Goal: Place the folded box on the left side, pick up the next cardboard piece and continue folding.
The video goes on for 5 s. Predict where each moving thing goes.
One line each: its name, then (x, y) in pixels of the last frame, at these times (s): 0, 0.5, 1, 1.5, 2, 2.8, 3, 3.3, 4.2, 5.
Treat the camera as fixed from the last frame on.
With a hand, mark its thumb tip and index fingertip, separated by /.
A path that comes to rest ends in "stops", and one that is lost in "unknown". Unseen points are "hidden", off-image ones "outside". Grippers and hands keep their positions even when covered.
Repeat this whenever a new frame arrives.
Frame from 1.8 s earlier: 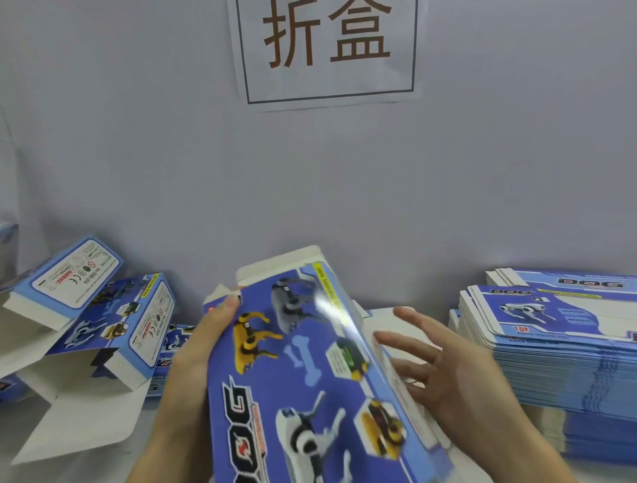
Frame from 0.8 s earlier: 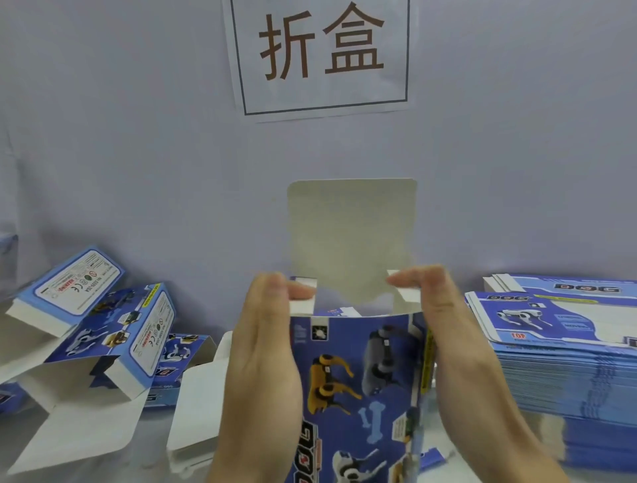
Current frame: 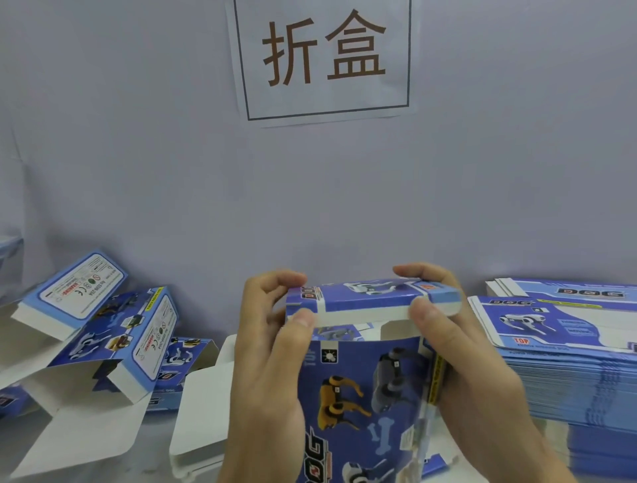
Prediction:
blue robot dog toy box: (363, 393) (359, 392) (363, 396) (361, 400) (355, 400) (360, 396) (354, 395) (360, 397) (393, 285) (361, 424)
left hand: (293, 304)/(307, 282) (298, 314)/(332, 301) (302, 312)/(347, 306) (335, 324)/(346, 310) (325, 322)/(330, 293) (330, 323)/(344, 306) (324, 325)/(338, 303) (344, 323)/(337, 310) (324, 321)/(303, 312) (335, 327)/(315, 293)
right hand: (405, 306)/(391, 274) (413, 334)/(397, 320) (419, 330)/(409, 319) (397, 340)/(401, 317) (411, 306)/(391, 299) (402, 315)/(399, 285) (405, 318)/(394, 304) (410, 317)/(398, 305) (422, 297)/(434, 273) (404, 311)/(373, 284)

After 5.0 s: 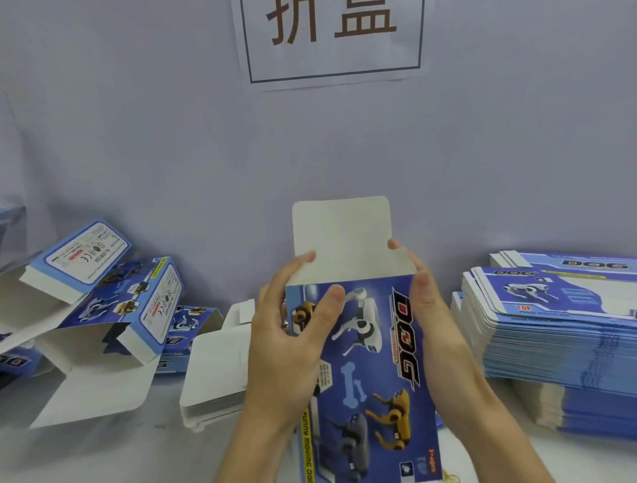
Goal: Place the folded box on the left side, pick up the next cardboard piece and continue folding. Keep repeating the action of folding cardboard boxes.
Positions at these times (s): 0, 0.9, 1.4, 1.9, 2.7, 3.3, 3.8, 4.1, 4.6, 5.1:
blue robot dog toy box: (366, 376) (361, 397) (385, 359) (365, 419) (408, 423) (440, 391) (59, 188) (27, 211) stops
blue robot dog toy box: (281, 304) (281, 304) (281, 304) (281, 304) (281, 304) (281, 304) (281, 304) (319, 327) (317, 314) (389, 257)
left hand: (342, 286)/(322, 254) (281, 302)/(300, 327) (320, 270)/(309, 230) (316, 326)/(324, 329) (332, 319)/(331, 296) (374, 361)/(367, 320) (268, 291)/(257, 287) (322, 363)/(297, 318) (305, 328)/(309, 323) (382, 333)/(404, 288)
right hand: (413, 267)/(380, 246) (406, 295)/(384, 317) (436, 234)/(429, 216) (401, 283)/(365, 307) (398, 321)/(384, 295) (476, 294)/(471, 287) (498, 295)/(472, 278) (443, 312)/(423, 300) (414, 330)/(395, 323) (376, 287)/(371, 273)

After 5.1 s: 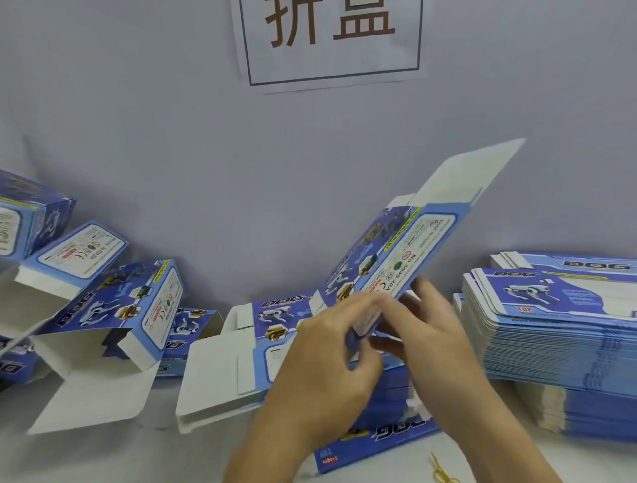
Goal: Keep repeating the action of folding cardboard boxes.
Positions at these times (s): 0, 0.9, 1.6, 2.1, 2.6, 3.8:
blue robot dog toy box: (388, 259) (359, 280) (320, 269) (335, 271) (419, 271) (351, 369)
left hand: (380, 335)/(403, 289) (334, 328)/(347, 265) (306, 307)/(249, 273) (283, 320)/(289, 270) (411, 358)/(406, 269) (315, 247)/(274, 215)
right hand: (375, 289)/(370, 275) (396, 302)/(384, 254) (380, 356)/(383, 257) (386, 313)/(359, 299) (445, 266)/(434, 260) (366, 293)/(416, 222)

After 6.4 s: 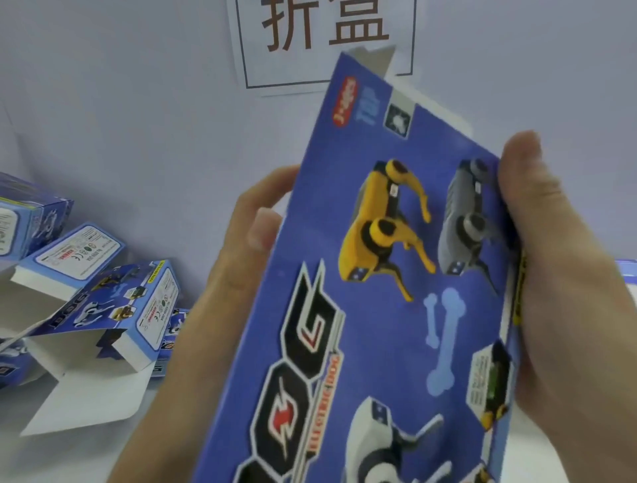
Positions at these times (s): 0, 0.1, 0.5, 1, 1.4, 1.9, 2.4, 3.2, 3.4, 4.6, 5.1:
blue robot dog toy box: hidden hidden (381, 398) (343, 421) (339, 420) (339, 427) (354, 379) (349, 356) (357, 367) (358, 354) (364, 356)

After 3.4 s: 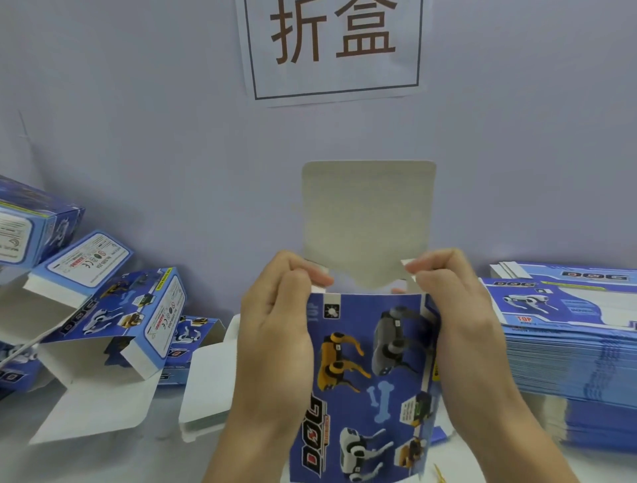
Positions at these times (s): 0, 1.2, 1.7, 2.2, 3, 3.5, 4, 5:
blue robot dog toy box: (368, 378) (370, 366) (376, 368) (382, 370) (378, 363) (373, 363) (365, 362) (379, 253)
left hand: (312, 270)/(331, 287) (318, 272)/(329, 253) unknown
right hand: (415, 268)/(408, 281) (422, 278)/(408, 272) unknown

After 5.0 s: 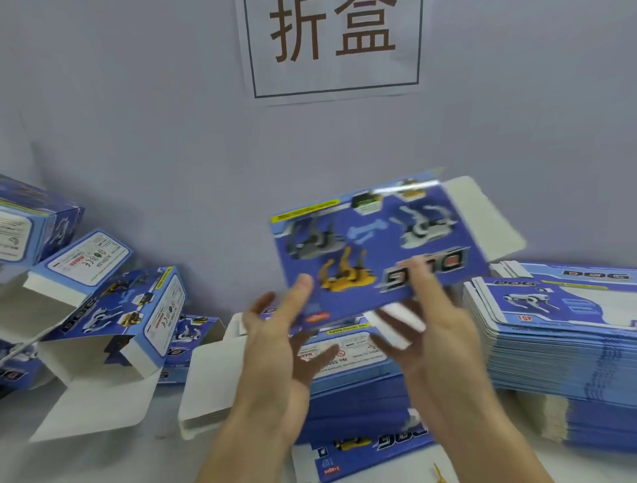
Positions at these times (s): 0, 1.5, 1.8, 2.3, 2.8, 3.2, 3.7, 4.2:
blue robot dog toy box: (378, 251) (367, 386) (377, 396) (374, 404) (365, 403) stops
left hand: (319, 281)/(295, 280) (279, 273)/(322, 295) (316, 297)/(317, 276) (303, 297)/(323, 296) (289, 307)/(314, 321) (325, 328)/(331, 299) (364, 354)/(348, 316) (374, 341)/(363, 333)
right hand: (408, 256)/(396, 257) (407, 283)/(380, 278) (419, 301)/(407, 292) (436, 288)/(402, 302) (420, 302)/(386, 311) (395, 329)/(380, 304) (375, 347)/(371, 307) (389, 331)/(379, 331)

